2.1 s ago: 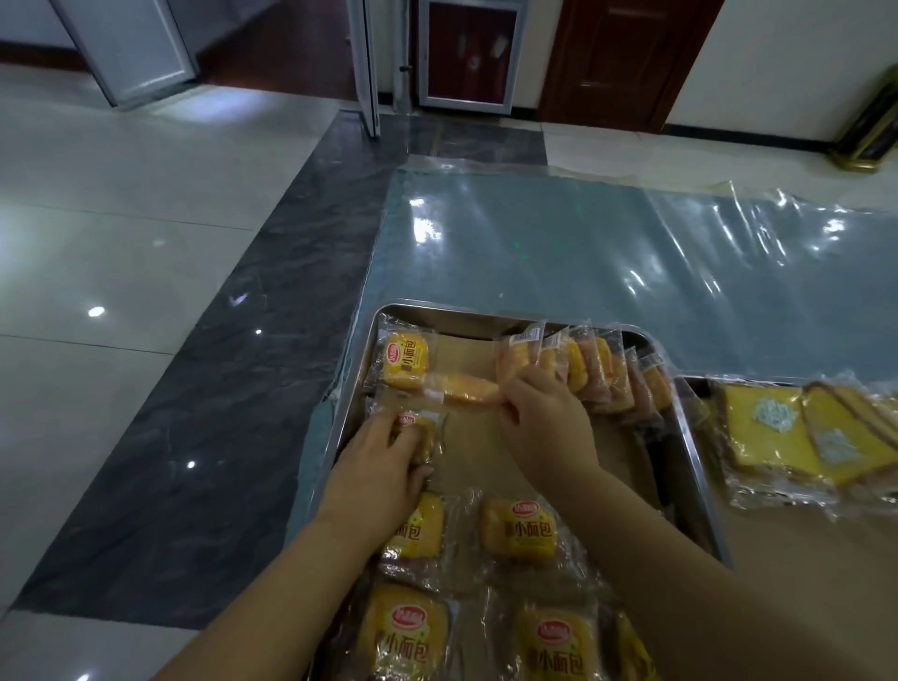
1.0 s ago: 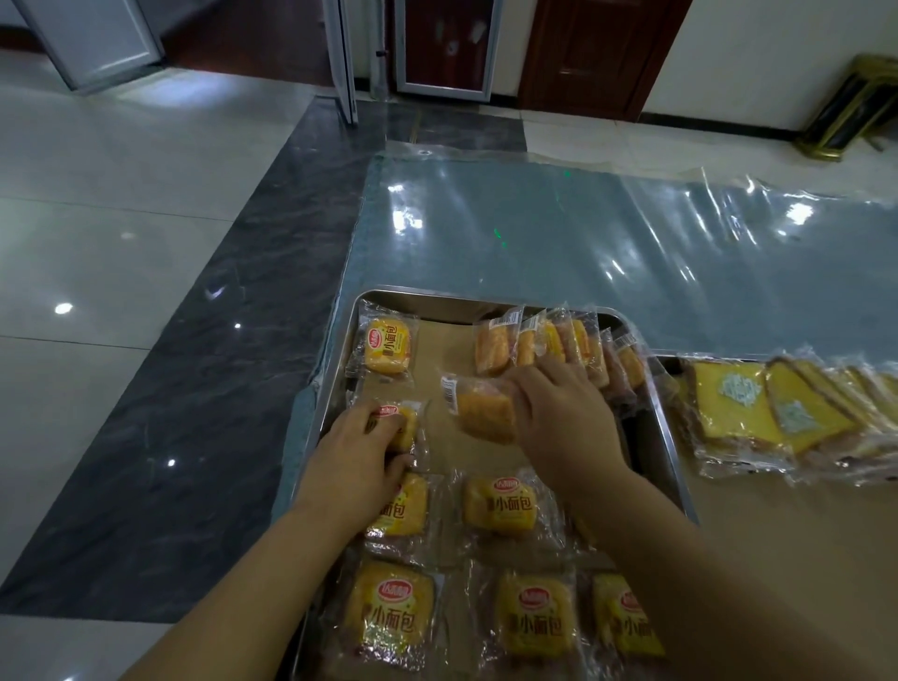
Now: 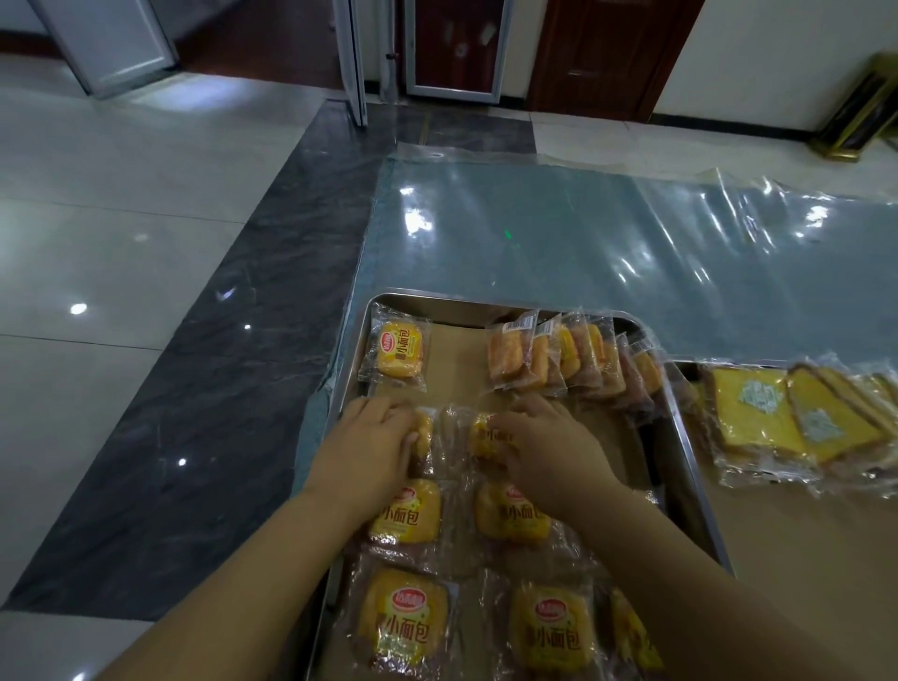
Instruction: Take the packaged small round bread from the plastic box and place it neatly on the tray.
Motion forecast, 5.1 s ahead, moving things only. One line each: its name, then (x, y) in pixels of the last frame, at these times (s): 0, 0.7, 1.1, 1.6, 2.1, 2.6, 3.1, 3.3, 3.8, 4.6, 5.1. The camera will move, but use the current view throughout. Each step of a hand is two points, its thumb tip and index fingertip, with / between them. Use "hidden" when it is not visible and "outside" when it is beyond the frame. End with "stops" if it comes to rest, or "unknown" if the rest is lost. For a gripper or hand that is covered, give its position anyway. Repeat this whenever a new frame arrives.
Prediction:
packaged small round bread: (488, 437) (506, 441) stops
packaged small round bread: (400, 348) (431, 350) (422, 377) (421, 375) (419, 371) stops
packaged small round bread: (507, 352) (499, 352) (511, 345) (465, 350) (461, 353) (444, 337) (442, 326) (432, 326) (415, 336) (422, 331) (422, 331)
packaged small round bread: (539, 359) hidden hidden hidden hidden hidden hidden hidden hidden (512, 350) (510, 356)
left hand: (413, 429)/(419, 412) (424, 384)/(442, 338) (407, 404)/(437, 362) (439, 340)/(437, 355) (442, 371)/(417, 339) (410, 331)/(403, 332) (441, 409)/(423, 355) (438, 416)/(422, 365) (439, 418)/(426, 372) (478, 325)/(494, 357) (468, 381)/(475, 351)
right hand: (497, 438)/(482, 411) (518, 366)/(530, 338) (532, 348)/(527, 323) (488, 377)/(483, 379) (490, 352)/(497, 334) (467, 350)/(490, 327) (463, 321)/(475, 322) (454, 320)/(464, 322) (446, 333)/(450, 327) (534, 378)/(531, 376) (536, 389)/(546, 360)

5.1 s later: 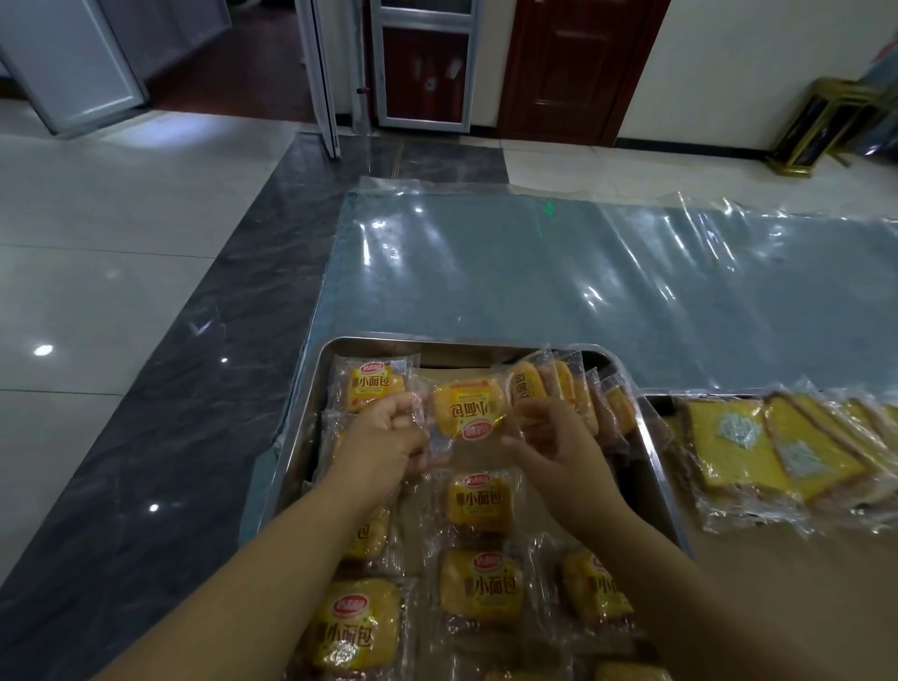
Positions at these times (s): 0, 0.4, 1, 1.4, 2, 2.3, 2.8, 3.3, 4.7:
packaged small round bread: (467, 410) (468, 422) (465, 422) (465, 438) (468, 447) stops
packaged small round bread: (526, 383) (526, 383) (526, 383) (526, 383) (520, 390) (508, 334) (467, 376) (460, 387) (467, 388)
packaged small round bread: (561, 381) (561, 381) (561, 381) (561, 381) (561, 381) (561, 381) (561, 381) (561, 381) (598, 433)
left hand: (428, 435)/(435, 401) (431, 421)/(421, 381) (422, 410)/(410, 404) (438, 458)/(429, 421) (426, 435)/(421, 413) (456, 408)/(451, 389) (448, 389)/(448, 341) (410, 422)/(399, 374) (581, 469)/(578, 467)
right hand: (500, 441)/(510, 407) (501, 433)/(512, 404) (482, 423)/(505, 398) (488, 411)/(498, 396) (542, 400)/(557, 385) (518, 355)/(536, 359) (481, 372)/(494, 352) (475, 383)/(500, 381) (619, 489)/(621, 485)

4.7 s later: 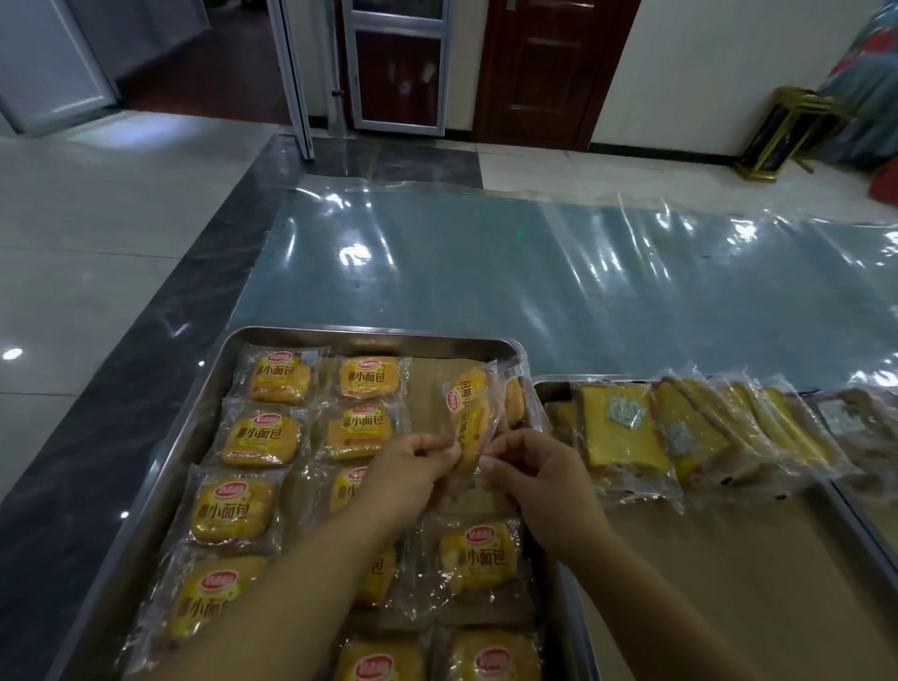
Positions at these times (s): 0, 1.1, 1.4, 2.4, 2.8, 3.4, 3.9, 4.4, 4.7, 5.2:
packaged small round bread: (469, 411) (462, 493) stops
packaged small round bread: hidden (459, 395) (473, 394) (470, 433) stops
packaged small round bread: (514, 402) (516, 348) (534, 326) (455, 388) (451, 368) (444, 393) (450, 381) (457, 384) stops
left hand: (457, 447)/(458, 446) (485, 407)/(442, 395) (466, 417)/(467, 369) (388, 416)/(391, 395) (428, 387)/(426, 380) (408, 346)/(408, 316) (387, 409)/(383, 370) (396, 414)/(388, 369) (394, 426)/(395, 385) (391, 485)/(392, 438)
right hand: (481, 463)/(483, 459) (544, 369)/(537, 362) (568, 347)/(561, 340) (459, 393)/(465, 373) (465, 369)/(464, 369) (477, 347)/(473, 354) (438, 402)/(445, 367) (431, 421)/(444, 376) (440, 439)/(440, 394) (435, 496)/(442, 446)

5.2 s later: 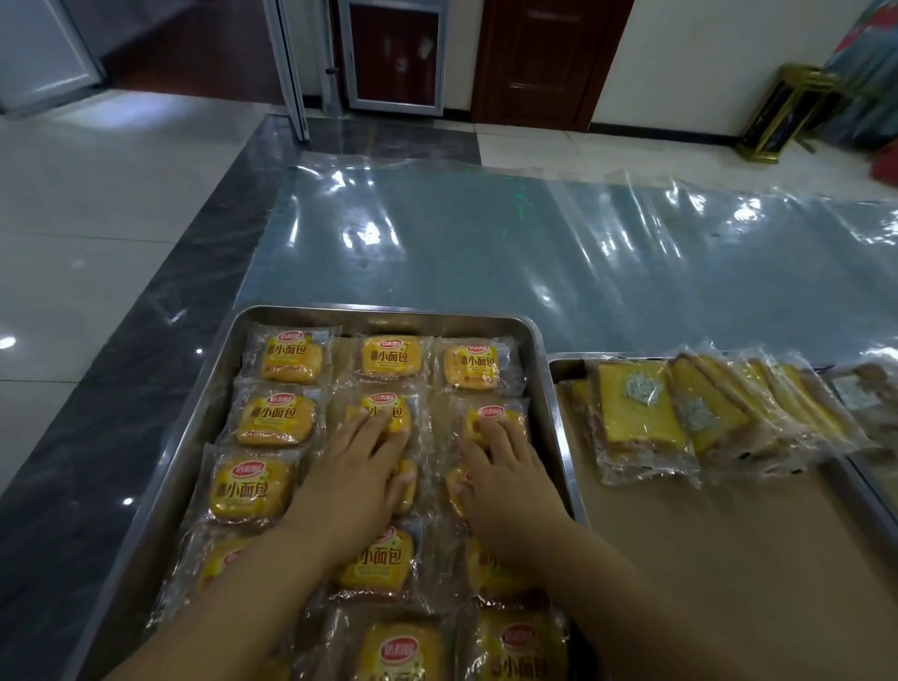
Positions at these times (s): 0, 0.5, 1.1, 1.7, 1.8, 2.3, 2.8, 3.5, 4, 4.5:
left hand: (410, 463)/(408, 417) (408, 478)/(409, 434) (404, 584)/(405, 541) outside/(412, 622) outside/(413, 636) outside/(407, 673) outside/(413, 597) outside outside outside
right hand: (453, 474)/(458, 425) (479, 489)/(474, 446) (477, 558)/(479, 509) outside/(489, 608) outside/(490, 617) outside/(495, 632) outside/(485, 619) outside outside outside

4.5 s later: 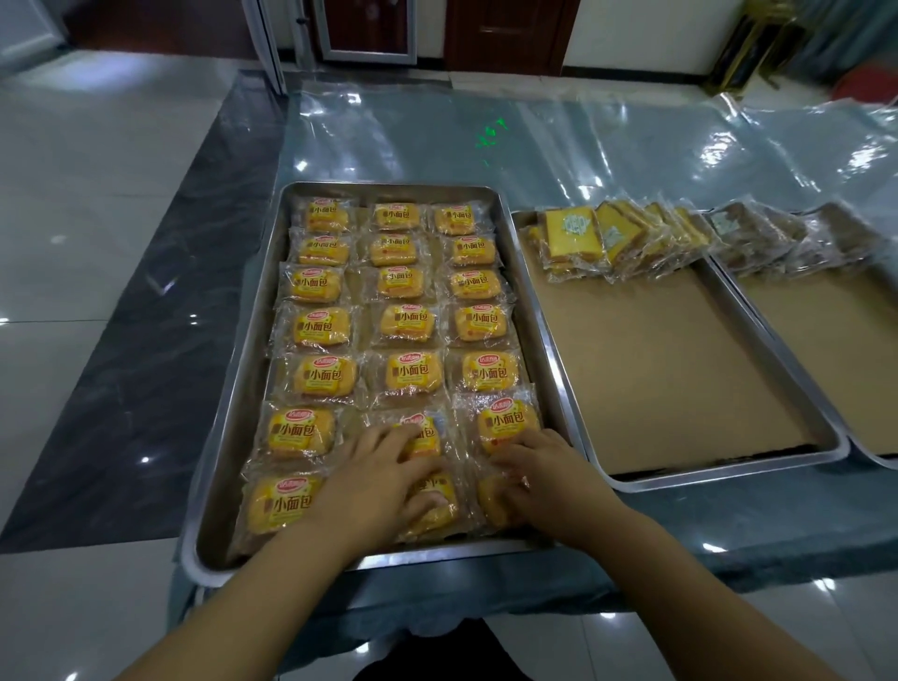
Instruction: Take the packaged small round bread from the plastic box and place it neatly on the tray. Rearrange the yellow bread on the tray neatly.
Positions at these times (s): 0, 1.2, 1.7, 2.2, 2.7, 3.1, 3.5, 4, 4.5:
packaged yellow toast slice: (532, 244) (532, 244) (525, 244) (550, 224) (545, 230) (570, 268) (614, 362) (613, 392) (607, 434)
packaged yellow toast slice: (572, 233) (572, 233) (572, 233) (572, 233) (562, 254) (629, 272) (694, 335) (695, 374) (712, 419)
left hand: (444, 493)/(447, 450) (610, 294)/(605, 285) (581, 268)/(583, 232) (560, 224)/(553, 210) (547, 231)/(543, 216) (576, 238)/(577, 218) (622, 328)/(615, 298) (663, 394)/(644, 356) (678, 448)/(650, 407)
right hand: (496, 475)/(484, 448) (678, 277)/(670, 276) (625, 233)/(621, 207) (598, 240)/(601, 230) (568, 264)/(582, 258) (650, 270)/(649, 248) (749, 334)/(732, 331) (719, 378)/(696, 338) (747, 433)/(718, 389)

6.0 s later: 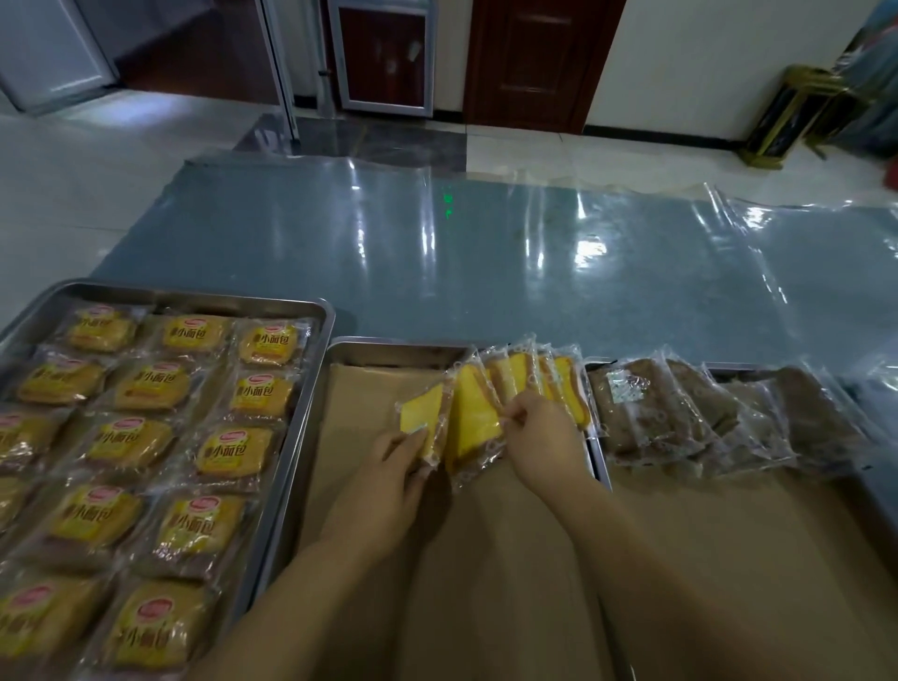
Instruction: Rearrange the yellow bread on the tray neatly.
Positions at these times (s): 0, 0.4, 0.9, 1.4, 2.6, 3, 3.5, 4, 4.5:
packaged yellow toast slice: (424, 420) (399, 516) (403, 594) (381, 607) (367, 620) (367, 620) (367, 620) (367, 620) hidden
packaged yellow toast slice: (474, 414) (501, 488) (530, 553) (507, 596) (522, 611) stops
packaged yellow toast slice: (500, 379) (500, 379) (500, 379) (500, 379) (417, 431) (400, 482) (387, 504) (388, 505) (402, 518)
packaged yellow toast slice: (521, 374) (521, 374) (521, 374) (521, 374) (496, 402) (477, 398) (399, 398) (377, 387) (377, 387)
packaged yellow toast slice: (546, 379) (546, 379) (546, 379) (546, 379) (546, 379) (546, 379) (546, 379) (546, 379) (518, 406)
left hand: (427, 461)/(429, 421) (343, 496)/(366, 481) (393, 604)/(411, 551) (400, 651)/(395, 586) (434, 456)/(440, 422) (392, 493)/(398, 454) (363, 519)/(374, 485) (387, 488)/(386, 465) (501, 398)/(499, 364)
right hand: (510, 417)/(502, 422) (555, 468)/(537, 466) (589, 528)/(575, 496) (509, 626)/(490, 596) (535, 410)/(533, 394) (524, 382)/(506, 376) (442, 443)/(411, 414) (465, 421)/(457, 401) (553, 433)/(575, 405)

